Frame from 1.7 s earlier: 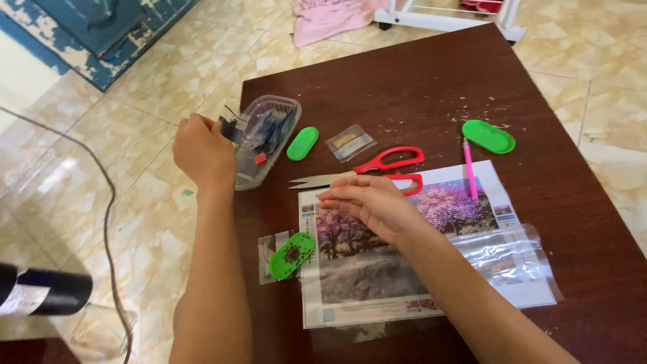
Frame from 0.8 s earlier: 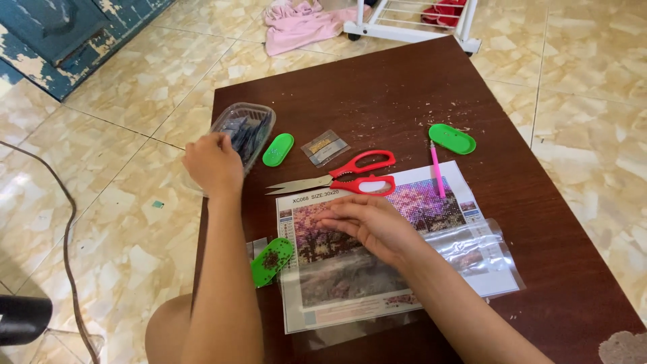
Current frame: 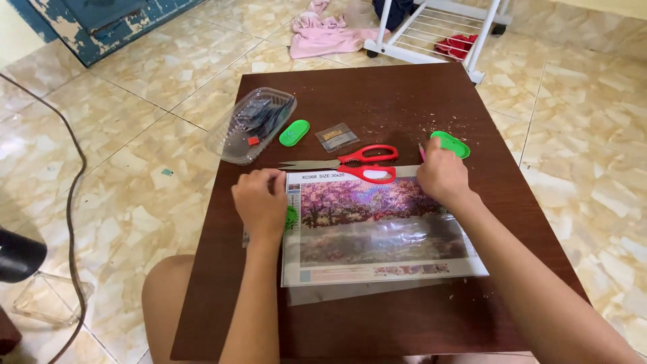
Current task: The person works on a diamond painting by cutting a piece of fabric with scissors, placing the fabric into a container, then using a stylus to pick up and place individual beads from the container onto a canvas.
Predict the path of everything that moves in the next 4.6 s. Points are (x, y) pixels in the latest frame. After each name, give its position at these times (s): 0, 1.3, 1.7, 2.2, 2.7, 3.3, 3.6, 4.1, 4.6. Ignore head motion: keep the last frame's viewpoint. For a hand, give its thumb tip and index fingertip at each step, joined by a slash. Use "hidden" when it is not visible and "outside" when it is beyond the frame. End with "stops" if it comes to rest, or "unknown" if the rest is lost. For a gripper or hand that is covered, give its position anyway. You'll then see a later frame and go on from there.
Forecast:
pink stylus pen: (422, 153) (282, 213) (282, 230) (282, 233) (326, 209) (359, 210) (378, 210) (444, 227) (436, 244)
green tray with dark beads: (290, 217) (274, 224) (270, 228) (268, 230) (304, 207) (334, 206) (350, 206) (405, 213) (396, 225)
left hand: (285, 174)/(281, 178) (300, 260)/(284, 251) (306, 269)/(287, 261) (305, 275)/(296, 270) (307, 277)/(300, 276) (304, 277)/(295, 283) (308, 278)/(297, 281) outside/(422, 312) (399, 348)/(439, 307)
right hand: (427, 165)/(430, 155) (279, 235)/(279, 207) (275, 232)/(275, 214) (281, 248)/(278, 218) (316, 225)/(318, 193) (348, 220)/(351, 194) (362, 221)/(367, 194) (415, 229)/(425, 207) (405, 242)/(415, 219)

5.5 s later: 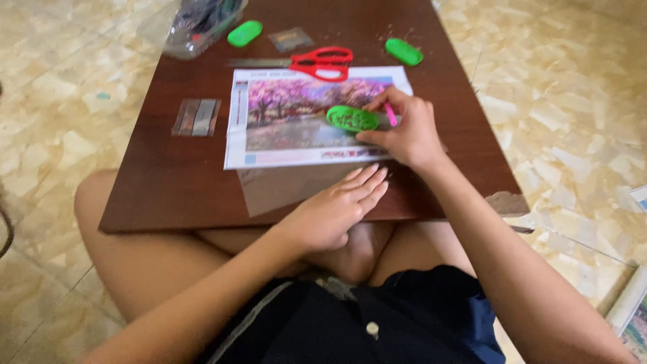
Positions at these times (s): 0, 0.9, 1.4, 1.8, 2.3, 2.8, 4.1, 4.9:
pink stylus pen: (390, 113) (390, 113) (428, 88) (436, 91) (432, 102) (448, 87) (336, 89) (329, 83)
green tray with dark beads: (352, 118) (350, 114) (387, 95) (398, 94) (395, 104) (406, 89) (300, 106) (288, 105)
red-handled scissors: (295, 63) (295, 63) (295, 63) (301, 69) (300, 48) stops
diamond painting canvas with clear film: (321, 114) (321, 114) (321, 114) (321, 114) (329, 121) (340, 139) (346, 143) (346, 143)
left hand: (340, 230)/(385, 184) (347, 232)/(393, 193) (327, 136)/(339, 122) (323, 88)/(315, 65) (315, 80)/(312, 57) (322, 94)/(319, 82) (277, 124)/(270, 111) (270, 129)/(266, 109)
right hand: (363, 136)/(372, 109) (362, 133)/(370, 108) (390, 115)/(408, 90) (399, 112)/(417, 93) (397, 121)/(416, 107) (408, 113)/(425, 89) (316, 122)/(316, 93) (307, 79)/(309, 85)

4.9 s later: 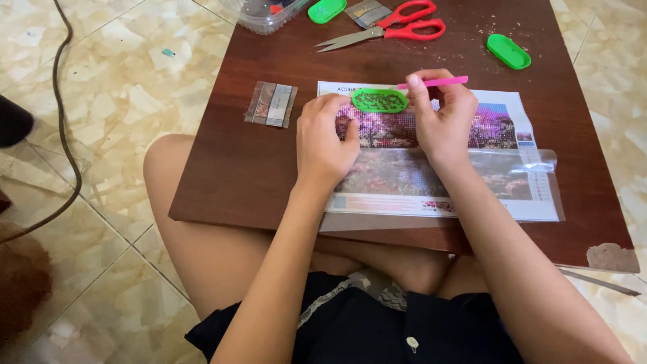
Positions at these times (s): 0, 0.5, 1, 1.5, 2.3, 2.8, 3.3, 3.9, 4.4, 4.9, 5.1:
pink stylus pen: (435, 83) (431, 80) (442, 77) (456, 76) (464, 78) (452, 80) (443, 82) (432, 84) (444, 81) (454, 77) (448, 76)
green tray with dark beads: (380, 100) (380, 100) (380, 100) (380, 91) (385, 86) stops
left hand: (351, 121)/(350, 99) (340, 120)/(347, 106) (344, 114)/(351, 91) (363, 100)/(361, 79) (364, 107)/(368, 86) (391, 138)/(384, 114) (391, 139)/(385, 115) (392, 140)/(389, 117) (392, 140)/(389, 116) (393, 137)/(391, 111) (393, 135)/(391, 111)
right hand: (411, 75)/(408, 81) (412, 74)/(411, 93) (426, 68)/(418, 85) (439, 65)/(429, 84) (448, 66)/(438, 81) (433, 68)/(429, 87) (426, 71)/(422, 87) (415, 75)/(415, 92) (428, 71)/(423, 88) (437, 66)/(428, 81) (430, 66)/(423, 81)

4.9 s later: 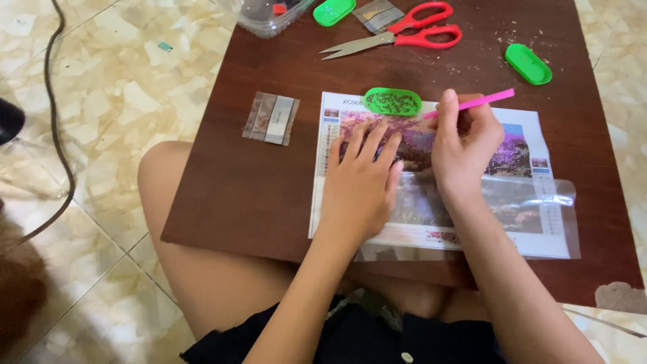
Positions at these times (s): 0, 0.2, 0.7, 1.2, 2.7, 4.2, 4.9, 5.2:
pink stylus pen: (469, 104) (462, 104) (448, 106) (456, 106) (448, 105) (456, 89) stops
left hand: (398, 165)/(398, 135) (399, 163)/(398, 135) (399, 164)/(398, 137) (399, 164)/(398, 136) (399, 164)/(398, 136) (421, 160)/(401, 127) (368, 153)/(354, 129) (369, 152)/(356, 129)
right hand: (450, 91)/(440, 105) (443, 91)/(434, 105) (427, 95)/(423, 107) (438, 93)/(429, 105) (424, 96)/(420, 107) (437, 77)/(430, 92) stops

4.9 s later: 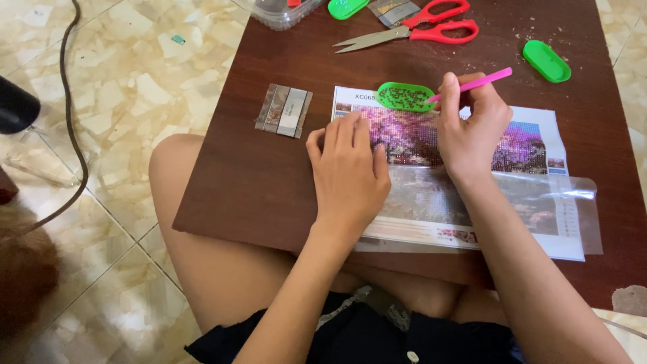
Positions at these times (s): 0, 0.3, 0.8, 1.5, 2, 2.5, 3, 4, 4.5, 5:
pink stylus pen: (470, 85) (468, 82) (470, 82) (430, 104) (416, 109) (461, 100) (456, 91) (432, 107) (416, 111) (478, 91)
left hand: (381, 148)/(367, 124) (381, 148)/(369, 124) (381, 149)/(369, 127) (379, 149)/(368, 127) (379, 150)/(367, 127) (380, 150)/(368, 127) (379, 151)/(376, 129) (379, 150)/(375, 127) (378, 150)/(374, 127) (378, 151)/(382, 129)
right hand: (452, 73)/(442, 88) (451, 69)/(442, 87) (451, 70)/(444, 89) (407, 97)/(401, 108) (391, 103)/(391, 114) (444, 89)/(430, 100) (437, 79)/(431, 92) (408, 101)/(404, 113) (392, 107)/(393, 116) (459, 76)/(446, 96)

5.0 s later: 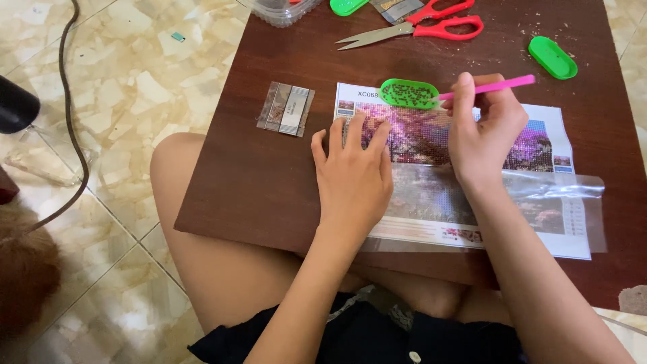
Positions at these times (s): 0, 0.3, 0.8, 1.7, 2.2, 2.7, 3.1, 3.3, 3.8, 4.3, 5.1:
pink stylus pen: (485, 88) (471, 82) (458, 86) (452, 97) (443, 98) (460, 76) (442, 77) (439, 77) (448, 97) (444, 99) (451, 80)
left hand: (382, 150)/(387, 127) (382, 149)/(387, 128) (392, 149)/(394, 129) stops
right hand: (466, 73)/(453, 93) (452, 69)/(443, 83) (435, 74)/(429, 86) (428, 89)/(422, 101) (416, 94)/(414, 107) (437, 66)/(432, 78) (420, 69)/(419, 85) (417, 70)/(418, 86) (423, 90)/(419, 99) (416, 92)/(414, 102) (430, 71)/(423, 86)

